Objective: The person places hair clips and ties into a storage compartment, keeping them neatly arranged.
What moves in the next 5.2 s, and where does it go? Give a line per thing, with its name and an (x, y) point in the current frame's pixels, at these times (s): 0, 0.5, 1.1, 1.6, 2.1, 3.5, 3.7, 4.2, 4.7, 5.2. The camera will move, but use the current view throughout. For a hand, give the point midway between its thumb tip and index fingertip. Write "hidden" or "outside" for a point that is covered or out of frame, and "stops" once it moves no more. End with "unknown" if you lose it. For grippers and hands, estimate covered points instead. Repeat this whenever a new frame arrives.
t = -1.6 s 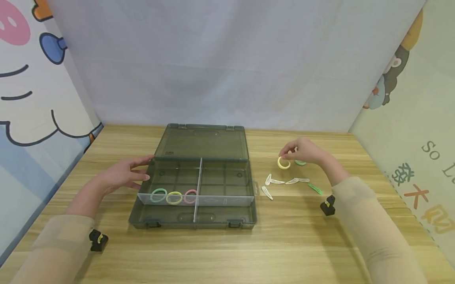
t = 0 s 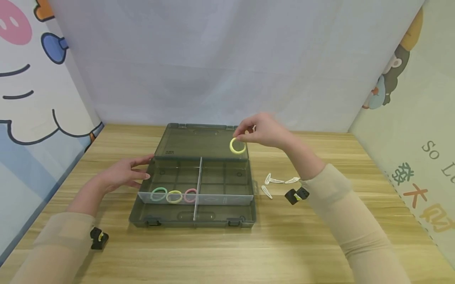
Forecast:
yellow hair tie: (237, 145) (212, 144) (185, 151) (173, 159) (169, 170) (164, 181) stops
right hand: (232, 140) (208, 139) (183, 145) (171, 151) (165, 163) (159, 172) (158, 172) (166, 167) (184, 163) (212, 155)

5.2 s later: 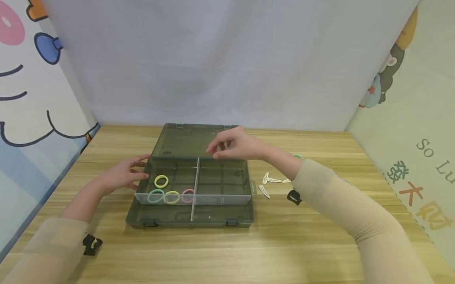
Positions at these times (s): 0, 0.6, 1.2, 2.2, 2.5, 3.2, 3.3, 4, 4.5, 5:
green hair tie: (298, 157) (298, 157) (298, 157) (298, 157) (298, 157) (298, 160) (298, 161) (297, 160) (292, 155) (287, 147)
right hand: (209, 155) (250, 143) (285, 139) (294, 150) (292, 155) (289, 157) (289, 157) (288, 156) (283, 150) (279, 143)

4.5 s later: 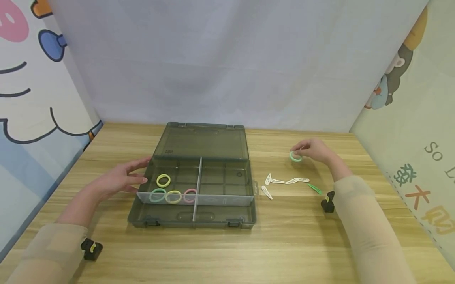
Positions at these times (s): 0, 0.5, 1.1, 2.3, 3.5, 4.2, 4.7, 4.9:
green hair tie: (296, 156) (292, 148) (282, 138) (237, 134) (185, 156) (179, 174) (179, 180) (178, 181)
right hand: (287, 151) (283, 143) (274, 134) (233, 130) (181, 151) (174, 169) (174, 174) (174, 175)

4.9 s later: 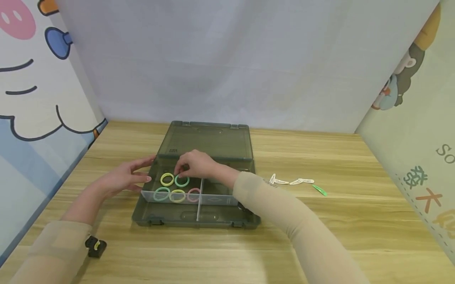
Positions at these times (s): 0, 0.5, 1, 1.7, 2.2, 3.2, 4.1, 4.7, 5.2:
white hair clip: (271, 193) (271, 193) (271, 193) (271, 193) (271, 193) (271, 193) (272, 193) (272, 190) (272, 182)
right hand: (178, 174) (178, 175) (177, 171) (198, 161) (222, 157) (263, 176) (262, 188) (262, 186) (261, 179)

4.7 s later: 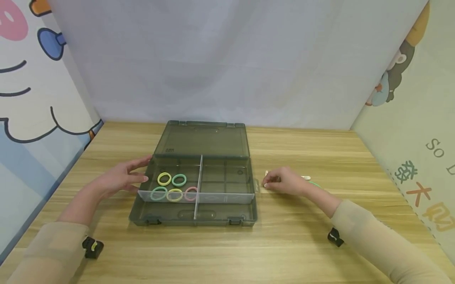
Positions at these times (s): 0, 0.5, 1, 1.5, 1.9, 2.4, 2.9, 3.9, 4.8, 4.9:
white hair clip: (268, 187) (268, 180) (260, 174) (243, 175) (229, 182) (216, 187) (212, 192) stops
right hand: (259, 184) (258, 177) (250, 173) (234, 173) (220, 179) (208, 185) (205, 188) (209, 183) (237, 172) (242, 172)

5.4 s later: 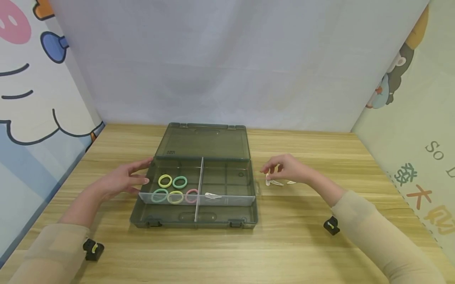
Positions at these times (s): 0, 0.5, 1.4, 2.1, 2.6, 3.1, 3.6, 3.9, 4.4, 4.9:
white hair clip: (276, 182) (276, 182) (275, 183) (271, 178) (264, 171) (249, 166) (233, 170) (226, 173) (217, 183) (214, 187)
right hand: (260, 174) (266, 177) (267, 180) (264, 176) (257, 169) (243, 165) (227, 168) (219, 171) (211, 180) (209, 184)

